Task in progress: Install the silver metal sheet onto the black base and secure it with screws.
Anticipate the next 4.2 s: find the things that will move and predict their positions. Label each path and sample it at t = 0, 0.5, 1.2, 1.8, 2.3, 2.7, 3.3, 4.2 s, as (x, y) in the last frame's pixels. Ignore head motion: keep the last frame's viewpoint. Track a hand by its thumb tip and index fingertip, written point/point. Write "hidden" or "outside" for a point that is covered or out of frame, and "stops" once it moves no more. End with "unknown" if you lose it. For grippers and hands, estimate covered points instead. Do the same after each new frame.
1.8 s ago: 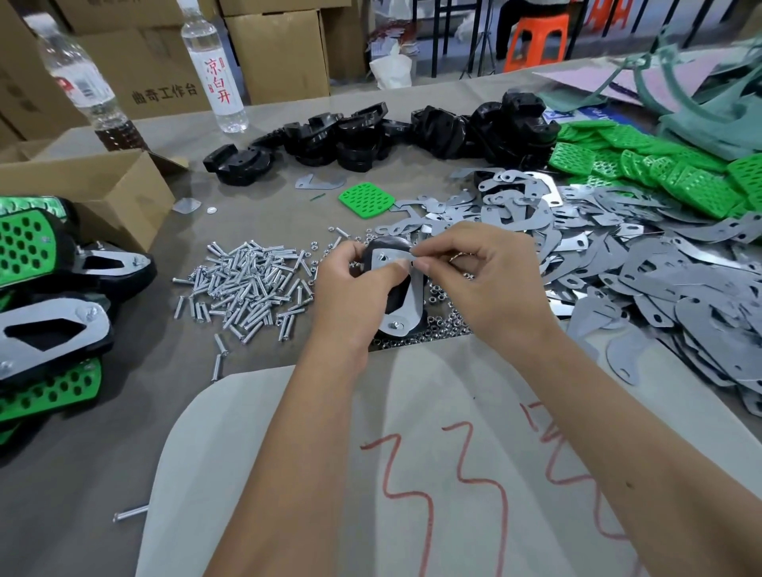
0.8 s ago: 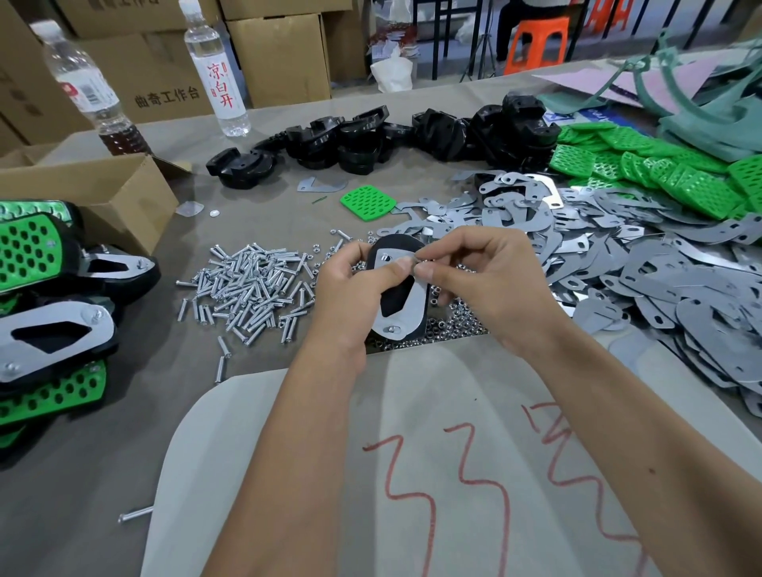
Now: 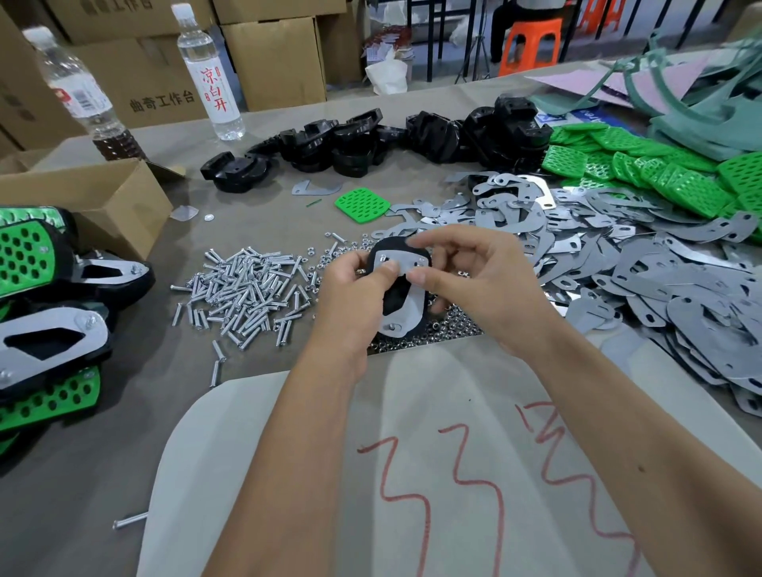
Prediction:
black pedal with silver plate: (399, 289) (389, 284) (391, 285) (400, 286) (404, 287) (412, 286) (378, 279) (399, 309)
left hand: (390, 264)/(397, 263) (381, 262)/(386, 262) (384, 264)/(388, 264) (394, 264)/(395, 262) (399, 264)/(398, 262) (403, 263)/(399, 269) (379, 257)/(366, 254) (408, 282)/(404, 264)
right hand: (411, 274)/(414, 254) (429, 231)/(427, 286) (431, 253)/(430, 230) (419, 258)/(453, 228) (422, 254)/(477, 221) (417, 250)/(464, 220) (415, 288)/(435, 289) (409, 273)/(409, 259)

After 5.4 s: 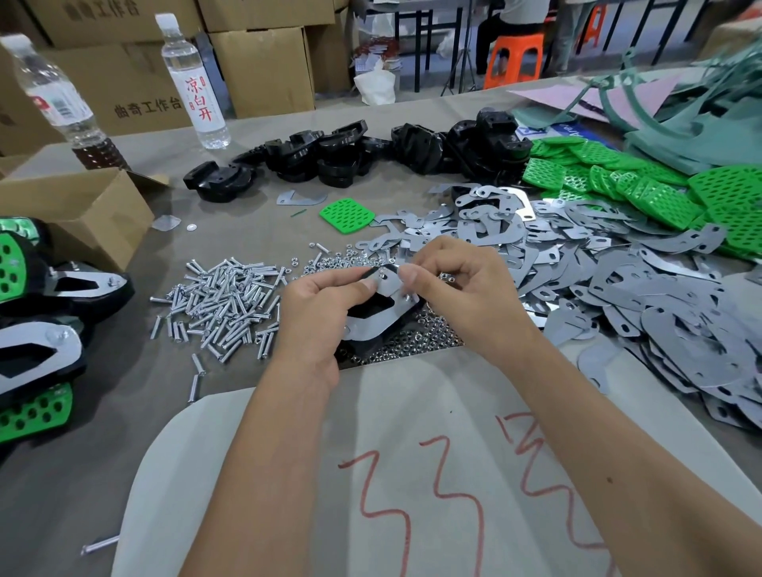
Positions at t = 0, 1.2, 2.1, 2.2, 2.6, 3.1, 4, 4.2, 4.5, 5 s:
black pedal with silver plate: (379, 309) (384, 308) (371, 318) (370, 318) (379, 321) (412, 280) (332, 251) (352, 262) (357, 262) (359, 257)
left hand: (378, 287)/(375, 274) (381, 289)/(381, 274) (366, 289)/(382, 279) (365, 292)/(382, 283) (365, 287)/(385, 283) (410, 293)/(413, 240) (352, 283)/(338, 255) (368, 291)/(355, 265) (376, 295)/(361, 270) (379, 291)/(364, 268)
right hand: (402, 269)/(405, 289) (422, 243)/(393, 261) (394, 283)/(390, 281) (393, 281)/(391, 277) (389, 279)/(391, 281) (438, 232)/(441, 258) (393, 318)/(409, 320) (406, 283)/(410, 283) (388, 293)/(391, 277) (385, 284)/(390, 279)

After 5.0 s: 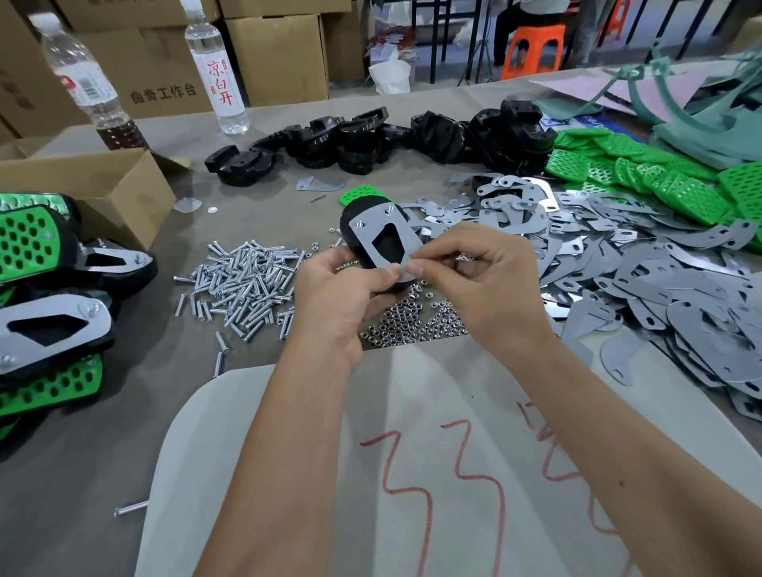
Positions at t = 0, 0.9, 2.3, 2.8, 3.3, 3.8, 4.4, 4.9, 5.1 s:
black pedal with silver plate: (383, 240) (385, 240) (377, 232) (380, 252) (394, 258) (398, 259) (370, 250) stops
left hand: (402, 275)/(388, 253) (387, 262)/(392, 246) (387, 253)/(381, 243) (385, 268)/(382, 264) (387, 268)/(394, 269) (393, 270)/(400, 271) (370, 259)/(369, 261) (368, 261)/(365, 254) (379, 263)/(377, 261)
right hand: (409, 268)/(414, 263) (403, 270)/(412, 261) (416, 255)/(414, 249) (415, 271)/(402, 270) (408, 283)/(404, 274) (400, 296)/(419, 290) (430, 244)/(405, 219) (463, 223)/(431, 237) (421, 265)/(418, 244)

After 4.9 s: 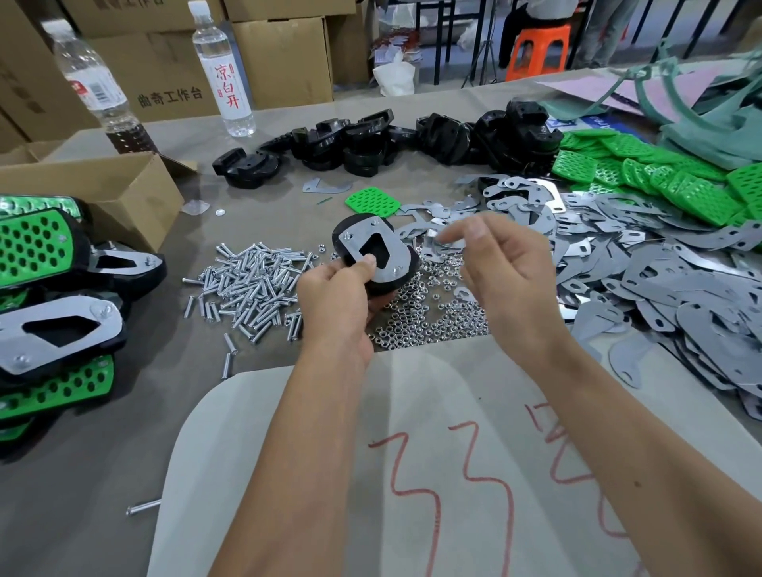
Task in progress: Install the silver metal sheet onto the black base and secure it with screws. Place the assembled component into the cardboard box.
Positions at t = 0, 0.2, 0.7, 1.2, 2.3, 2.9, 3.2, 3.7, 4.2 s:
black pedal with silver plate: (375, 252) (380, 253) (392, 254) (409, 246) (410, 248) (283, 245) outside outside outside
left hand: (375, 262)/(372, 256) (386, 265)/(383, 262) (402, 265)/(393, 262) (448, 263)/(414, 241) (435, 265)/(416, 237) (258, 234)/(266, 257) outside (112, 207)/(96, 190) (233, 199)/(225, 188)
right hand: (470, 224)/(438, 239) (428, 267)/(424, 246) (422, 270)/(426, 237) (459, 243)/(465, 231) (455, 254)/(449, 224) (309, 246)/(306, 255) (23, 256)/outside (167, 222)/(179, 240) (253, 188)/(231, 146)

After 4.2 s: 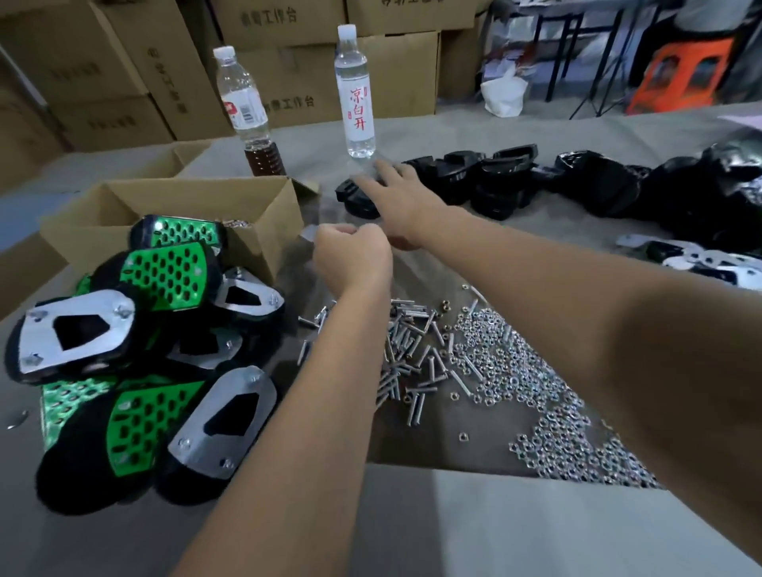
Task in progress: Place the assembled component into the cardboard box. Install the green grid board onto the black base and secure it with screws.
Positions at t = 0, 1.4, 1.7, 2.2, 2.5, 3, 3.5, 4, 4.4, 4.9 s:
black plastic base: (369, 202) (692, 326) (571, 304) (483, 336) (510, 348) (505, 340) (512, 334) (532, 349) (536, 347) (549, 355)
green grid board: hidden outside outside (587, 340) (585, 349) (593, 386) (594, 362) (574, 365) (576, 363) (594, 376)
left hand: (359, 238)/(353, 226) outside/(735, 322) (592, 265)/(596, 296) (489, 319)/(483, 324) (506, 333)/(496, 329) (489, 325)/(496, 324) (488, 329)/(496, 329) (510, 338)/(523, 345) (563, 372)/(532, 336) (566, 347)/(571, 343)
right hand: (374, 222)/(359, 176) outside outside (606, 349)/(612, 341) (606, 356)/(615, 352) (611, 384)/(639, 373) (596, 353)/(638, 327) (568, 356)/(611, 341) (567, 356)/(609, 349) (583, 371)/(595, 342)

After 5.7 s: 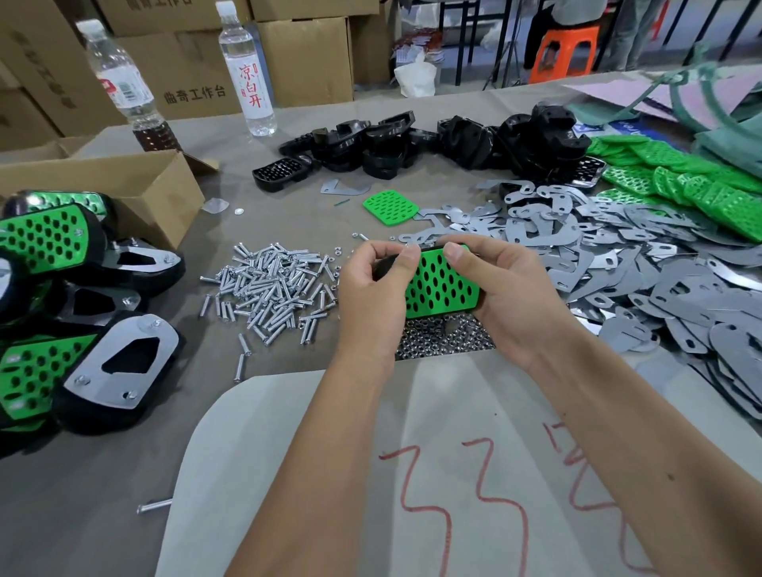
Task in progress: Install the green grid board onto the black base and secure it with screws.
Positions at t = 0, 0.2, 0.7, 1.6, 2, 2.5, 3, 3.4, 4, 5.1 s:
left hand: (413, 248)/(412, 259) (415, 246)/(409, 257) (422, 247)/(422, 260) (417, 235)/(420, 249) (418, 235)/(419, 255) (416, 233)/(409, 242) (427, 231)/(409, 246) (415, 233)/(404, 254) (432, 238)/(407, 251) (425, 250)/(415, 259)
right hand: (448, 252)/(436, 248) (443, 255)/(434, 251) (455, 254)/(438, 248) (453, 256)/(438, 236) (447, 260)/(432, 235) (472, 228)/(436, 230) (469, 228)/(428, 233) (459, 235)/(433, 240) (446, 257)/(442, 250) (444, 262)/(454, 249)

